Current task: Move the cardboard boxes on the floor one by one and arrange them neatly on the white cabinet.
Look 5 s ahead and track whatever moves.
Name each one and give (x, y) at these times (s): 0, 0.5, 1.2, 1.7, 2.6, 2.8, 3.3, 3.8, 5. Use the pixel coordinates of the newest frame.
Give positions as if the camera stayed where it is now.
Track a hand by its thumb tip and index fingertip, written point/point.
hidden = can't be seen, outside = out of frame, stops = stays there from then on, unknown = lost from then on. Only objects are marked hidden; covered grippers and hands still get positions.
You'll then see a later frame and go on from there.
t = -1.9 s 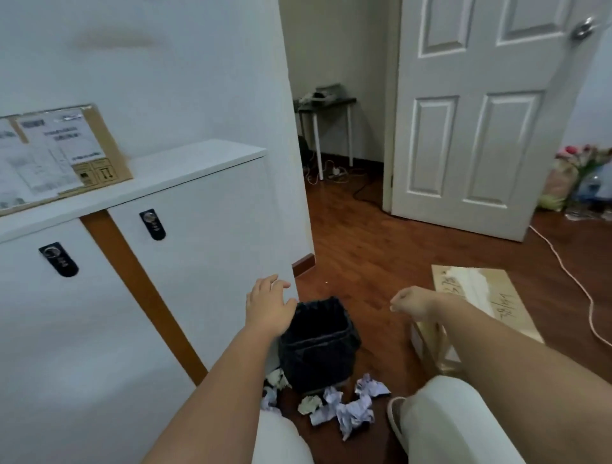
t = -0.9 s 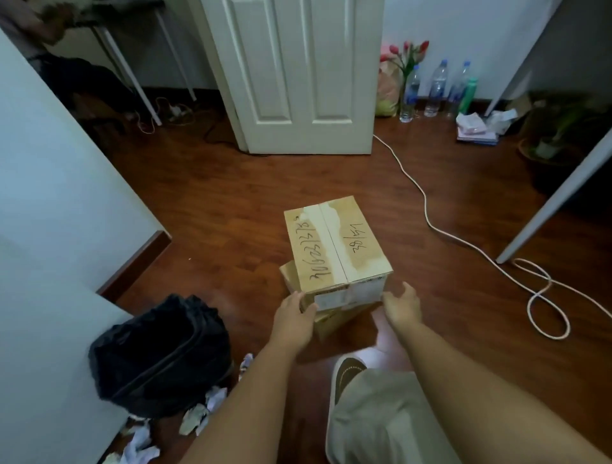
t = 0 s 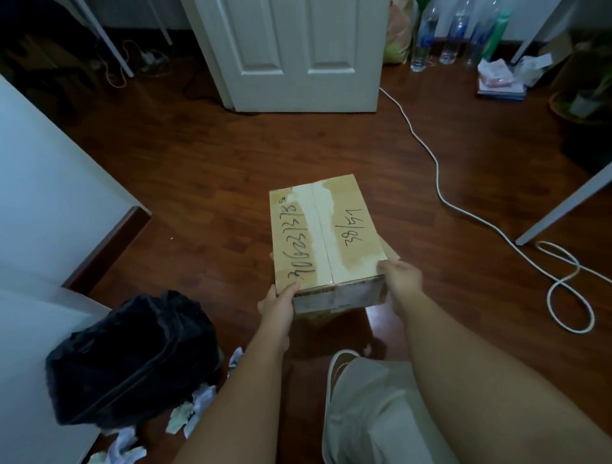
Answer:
cardboard box with pale tape: (327, 241) (250, 239) hidden hidden hidden hidden hidden hidden hidden
cardboard PICO box with clear tape: (330, 314) (330, 314) hidden hidden hidden hidden hidden hidden (330, 254)
left hand: (304, 277)/(285, 283) (183, 272)/(149, 274) unknown
right hand: (377, 265)/(377, 264) (310, 250)/(320, 246) unknown

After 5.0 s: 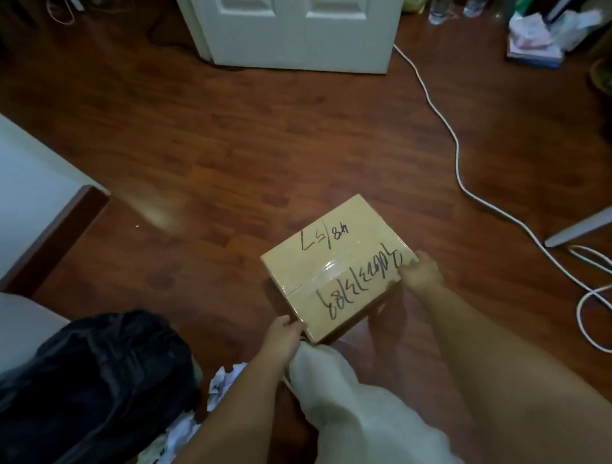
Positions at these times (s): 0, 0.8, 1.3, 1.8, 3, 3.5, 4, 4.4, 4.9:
left hand: (305, 323)/(289, 318) (276, 288)/(261, 286) unknown
right hand: (402, 267)/(414, 257) (403, 232)/(409, 226) (141, 4)/outside unknown

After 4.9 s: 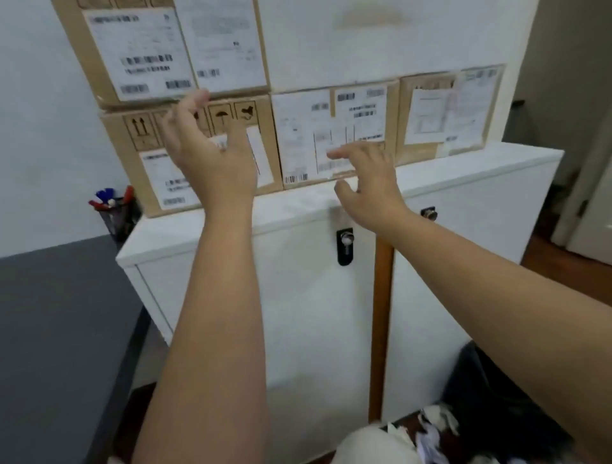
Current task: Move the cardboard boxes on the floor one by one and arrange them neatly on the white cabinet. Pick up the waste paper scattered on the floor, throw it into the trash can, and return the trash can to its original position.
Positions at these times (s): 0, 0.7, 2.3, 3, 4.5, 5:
small crumpled yellowish paper: (400, 435) (400, 435) (419, 463) (473, 372) (537, 390) (537, 390)
long twisted white paper: (429, 443) (429, 443) outside (543, 368) (568, 404) (568, 404)
ragged crumpled yellowish paper: (440, 417) (440, 417) (440, 417) (440, 417) (440, 417) (470, 442)
left hand: (231, 130)/(211, 101) (418, 443)/(420, 424) outside (474, 408)/(475, 381) (482, 425)/(484, 419) (471, 445)/(471, 445)
right hand: (343, 183)/(332, 157) outside/(505, 460) outside (560, 400)/(554, 376) (582, 453)/(589, 461) outside

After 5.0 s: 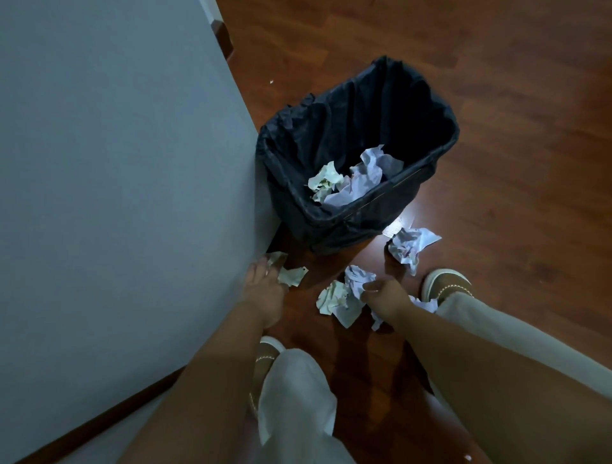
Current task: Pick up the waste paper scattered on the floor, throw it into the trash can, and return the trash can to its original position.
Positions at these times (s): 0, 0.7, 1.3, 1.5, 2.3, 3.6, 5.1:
ragged crumpled yellowish paper: (287, 272) (287, 269) (269, 123) (308, 55) (344, 174) stops
crumpled white paper with flat flap: (357, 287) (380, 271) (423, 132) (383, 109) (353, 135) stops
large crumpled white paper with writing: (419, 306) (419, 306) (419, 306) (419, 306) (391, 304) (458, 62) (370, 136)
crumpled white paper ball: (412, 246) (412, 246) (412, 246) (412, 246) (412, 246) (412, 246) (399, 252)
small yellowish paper ball: hidden hidden (360, 463) (360, 463) (321, 318) (325, 185) (312, 211)
left hand: (284, 290)/(287, 281) (292, 311)/(299, 280) (307, 285)/(302, 169) (357, 203)/(350, 68) (312, 353)/(326, 349) (342, 185)/(310, 137) (325, 323)/(324, 294)
right hand: (363, 297)/(360, 294) (412, 268)/(404, 260) (506, 143)/(511, 125) (470, 114)/(472, 102) (409, 342)/(394, 331) (521, 59)/outside (412, 276)/(406, 277)

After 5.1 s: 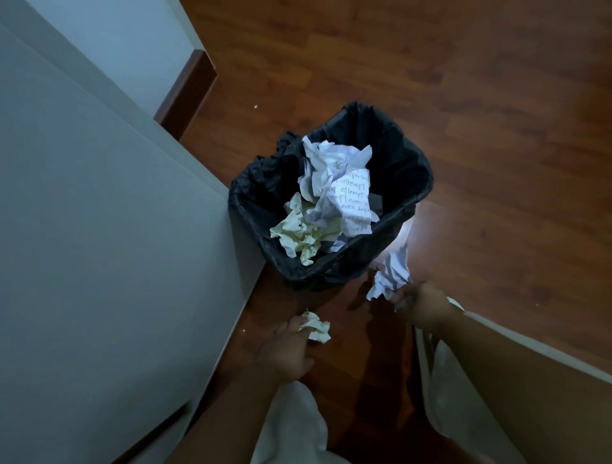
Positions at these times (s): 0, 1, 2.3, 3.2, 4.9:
trash can with black liner: (330, 196) (330, 196) (339, 209) (305, 103) (250, 87)
crumpled white paper ball: (390, 276) (338, 97) (321, 63) (321, 63) (326, 74)
left hand: (314, 359)/(314, 326) (296, 274)/(277, 245) (314, 284)/(275, 260) (274, 164)/(259, 169) (255, 123)/(219, 154)
right hand: (402, 307)/(395, 308) (389, 176)/(381, 123) (425, 171)/(400, 173) (366, 41)/(339, 34) (334, 70)/(335, 75)

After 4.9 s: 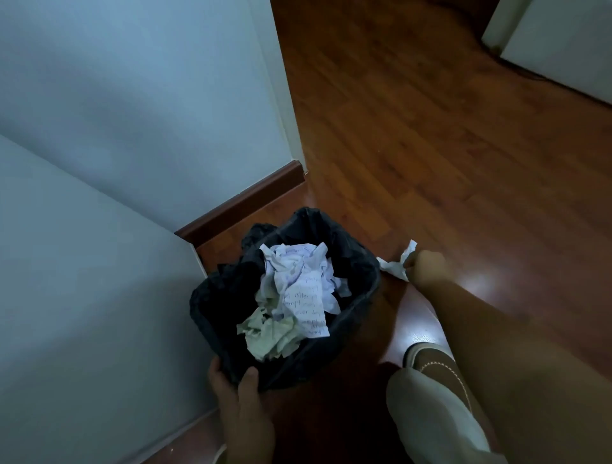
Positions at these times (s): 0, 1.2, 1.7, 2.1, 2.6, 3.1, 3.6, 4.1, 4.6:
trash can with black liner: (285, 298) (301, 303) outside outside hidden hidden outside outside outside
crumpled white paper ball: (399, 262) (414, 192) (387, 393) outside hidden hidden hidden hidden hidden
left hand: (255, 362)/(218, 343) (271, 374)/(247, 342) outside outside outside unknown
right hand: (408, 268)/(409, 267) (403, 218)/(409, 199) outside/(381, 443) outside unknown

